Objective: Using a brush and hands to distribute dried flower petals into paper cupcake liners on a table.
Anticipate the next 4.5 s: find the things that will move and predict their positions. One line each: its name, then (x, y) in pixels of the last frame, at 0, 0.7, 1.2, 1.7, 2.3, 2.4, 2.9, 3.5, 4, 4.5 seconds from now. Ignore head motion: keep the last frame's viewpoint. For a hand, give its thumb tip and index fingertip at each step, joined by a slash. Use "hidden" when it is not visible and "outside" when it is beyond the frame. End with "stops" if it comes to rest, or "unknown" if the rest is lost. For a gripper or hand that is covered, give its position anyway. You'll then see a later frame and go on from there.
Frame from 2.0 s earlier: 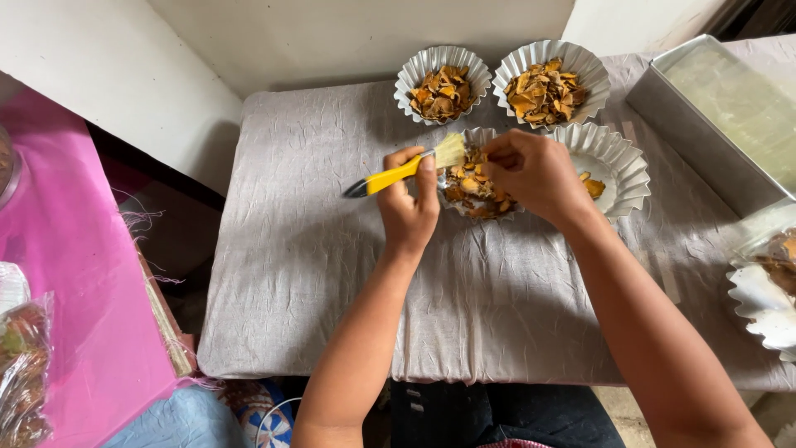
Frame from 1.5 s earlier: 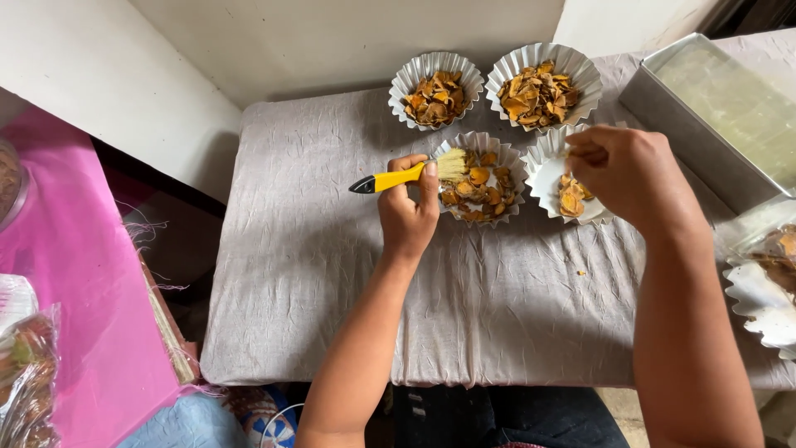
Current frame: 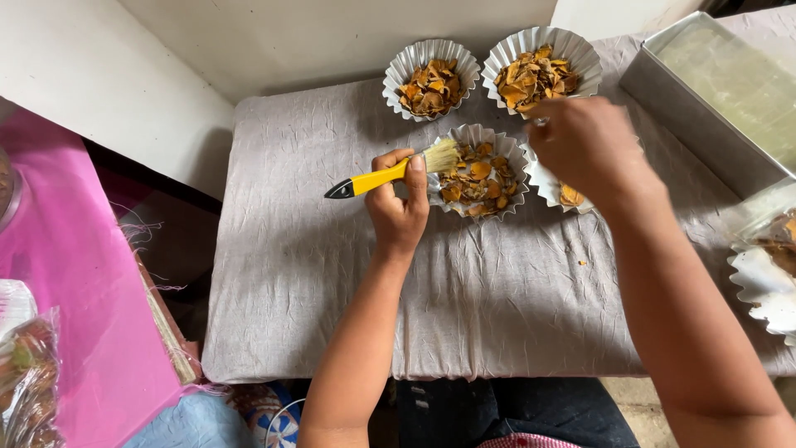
yellow-handled paintbrush: (392, 174) (415, 184) (408, 171) (405, 167) (396, 175) (400, 173) (393, 171) (402, 172) (388, 168) (387, 169)
left hand: (416, 164)/(413, 156) (439, 170)/(436, 162) (429, 164)/(425, 156) (426, 161)/(424, 158) (422, 163)/(419, 156) (423, 165)/(420, 156) (416, 157)/(412, 150) (428, 164)/(424, 157) (409, 158)/(406, 150) (412, 158)/(407, 149)
right hand: (534, 132)/(524, 127) (477, 167)/(479, 155) (572, 161)/(573, 154) (474, 196)/(483, 198) (545, 150)/(543, 142) (569, 155)/(571, 154) (457, 203)/(454, 189) (524, 152)/(529, 151) (460, 190)/(461, 179) (469, 183)/(471, 179)

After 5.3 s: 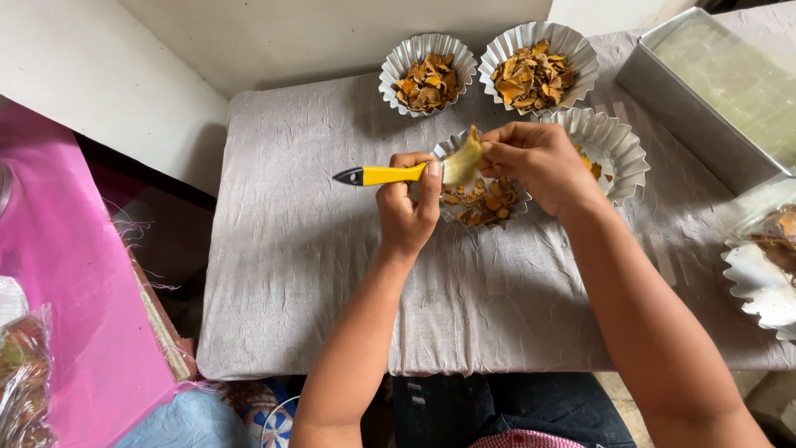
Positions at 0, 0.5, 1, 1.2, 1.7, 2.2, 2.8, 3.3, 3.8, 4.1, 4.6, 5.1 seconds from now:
yellow-handled paintbrush: (407, 173) (392, 168) (389, 168) (402, 170) (411, 171) (396, 174) (484, 132) (469, 150) (466, 157) stops
fluted metal cup of dried petals: hidden hidden hidden hidden (259, 325) (259, 325) (281, 251) (341, 100) (354, 81) stops
fluted metal cup of dried petals: hidden hidden hidden hidden hidden hidden hidden hidden (255, 319) (272, 248) (249, 117) (258, 98)
left hand: (434, 167)/(434, 162) (417, 159)/(416, 154) (415, 157)/(414, 151) (425, 162)/(426, 155) (436, 164)/(433, 156) (426, 167)/(426, 161) (319, 282)/(288, 244) (366, 145)/(333, 95) (310, 338)/(250, 311) (299, 301)/(278, 268) (265, 161)/(256, 138) (355, 145)/(335, 109)
right hand: (488, 147)/(486, 147) (503, 174)/(503, 171) (472, 168)/(468, 160) (481, 148)/(480, 145) (571, 158)/(569, 155) (478, 178)/(476, 147) (498, 178)/(497, 168) (490, 189)/(484, 181) (487, 194)/(486, 192) (485, 194)/(490, 197) (491, 195)/(486, 186) (488, 200)/(484, 189)

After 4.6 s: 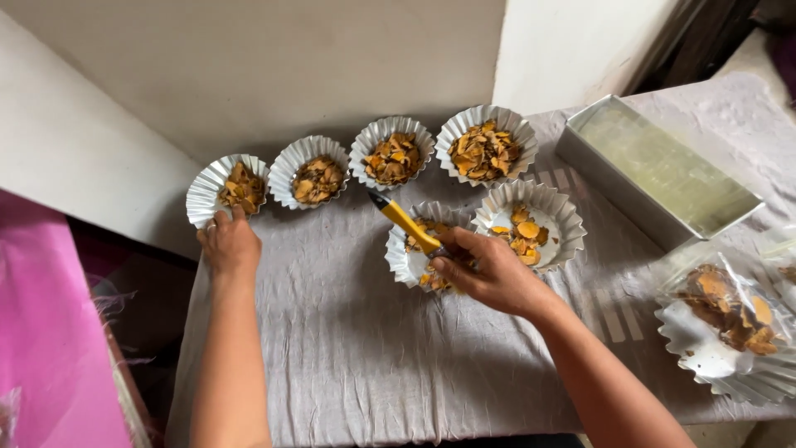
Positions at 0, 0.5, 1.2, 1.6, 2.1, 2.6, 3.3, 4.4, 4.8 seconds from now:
yellow-handled paintbrush: (414, 231) (412, 234) (415, 229) (409, 238) (412, 231) (436, 226) (445, 237) (350, 251) (346, 252)
fluted metal cup of dried petals: hidden hidden outside outside (222, 312) (215, 267) stops
left hand: (243, 230)/(235, 209) (322, 217)/(303, 186) (278, 256)/(232, 238) (279, 406)/(211, 382) (271, 307)/(253, 269) (289, 267)/(265, 241) (352, 329)/(335, 303) (352, 244)/(359, 231) (347, 244)/(356, 235)
right hand: (437, 265)/(435, 255) (434, 269)/(433, 258) (433, 265)/(431, 246) (429, 267)/(426, 255) (431, 266)/(428, 251) (434, 255)/(439, 235) (440, 246)/(436, 227) (417, 265)/(421, 255) (415, 249)/(418, 241)

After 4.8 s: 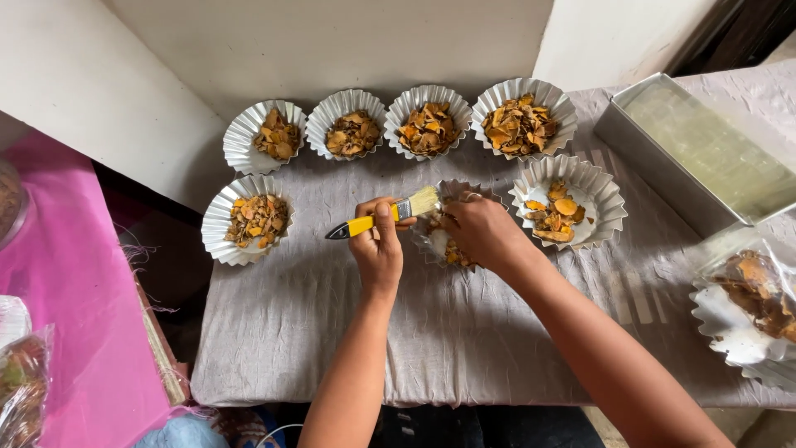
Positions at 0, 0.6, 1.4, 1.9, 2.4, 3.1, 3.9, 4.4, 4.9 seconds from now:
yellow-handled paintbrush: (382, 217) (393, 208) (402, 215) (399, 215) (406, 218) (401, 213) (366, 207) (362, 207) (374, 207)
left hand: (385, 208)/(393, 200) (400, 197)/(409, 197) (419, 206)/(415, 202) (415, 204)/(410, 200) (416, 208)/(417, 208) (416, 205)/(415, 211) (378, 196)/(381, 201) (375, 197)/(379, 203) (389, 200)/(391, 201)
right hand: (447, 221)/(449, 214) (474, 204)/(468, 191) (529, 202)/(532, 176) (462, 243)/(466, 245) (475, 206)/(479, 197) (560, 185)/(555, 176) (436, 240)/(434, 235) (469, 199)/(468, 195) (534, 199)/(535, 190)

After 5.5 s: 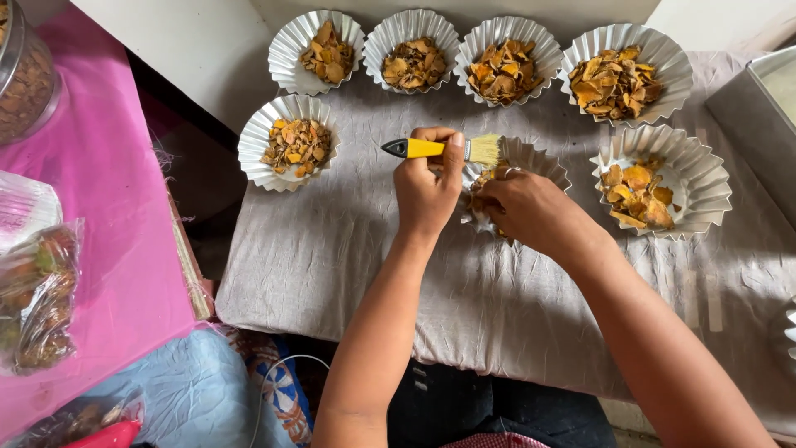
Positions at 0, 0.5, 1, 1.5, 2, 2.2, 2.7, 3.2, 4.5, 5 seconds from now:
left hand: (457, 138)/(455, 140) (456, 144)/(454, 151) (461, 142)/(459, 149) (454, 135)/(455, 141) (448, 132)/(449, 138) (442, 132)/(445, 138) (440, 132)/(442, 138) (455, 135)/(454, 138) (463, 152)/(460, 156) (463, 144)/(461, 147)
right hand: (487, 212)/(482, 201) (526, 173)/(528, 164) (631, 189)/(633, 161) (499, 211)/(502, 183) (501, 210)/(502, 201) (513, 191)/(511, 173) (621, 193)/(627, 179) (498, 200)/(495, 186) (534, 151)/(537, 134) (630, 173)/(624, 157)

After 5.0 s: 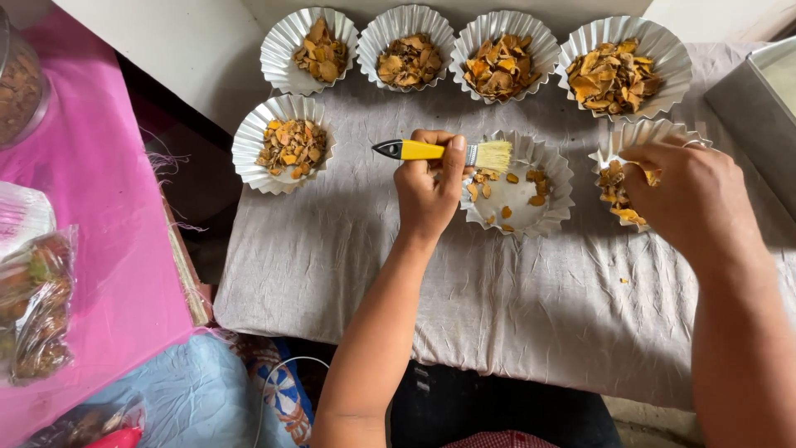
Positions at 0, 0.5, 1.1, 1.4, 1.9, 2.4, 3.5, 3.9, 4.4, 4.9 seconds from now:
yellow-handled paintbrush: (442, 152) (442, 146) (427, 144) (423, 144) (440, 154) (432, 152) (429, 145) (423, 143) stops
left hand: (460, 143)/(458, 146) (458, 137)/(455, 142) (436, 131)/(434, 129) (434, 129)/(431, 127) (447, 140)/(449, 146) (447, 140)/(448, 147) (441, 130)/(441, 136) (435, 129)/(436, 133) (432, 128)/(434, 133) (427, 127)/(431, 133)
right hand: (630, 170)/(623, 153) (525, 204)/(530, 184) (471, 206)/(493, 155) (474, 197)/(479, 183) (523, 148)/(518, 142) (615, 161)/(614, 139) (478, 214)/(471, 184) (481, 208)/(474, 183) (481, 203)/(478, 192) (479, 192)/(485, 191)

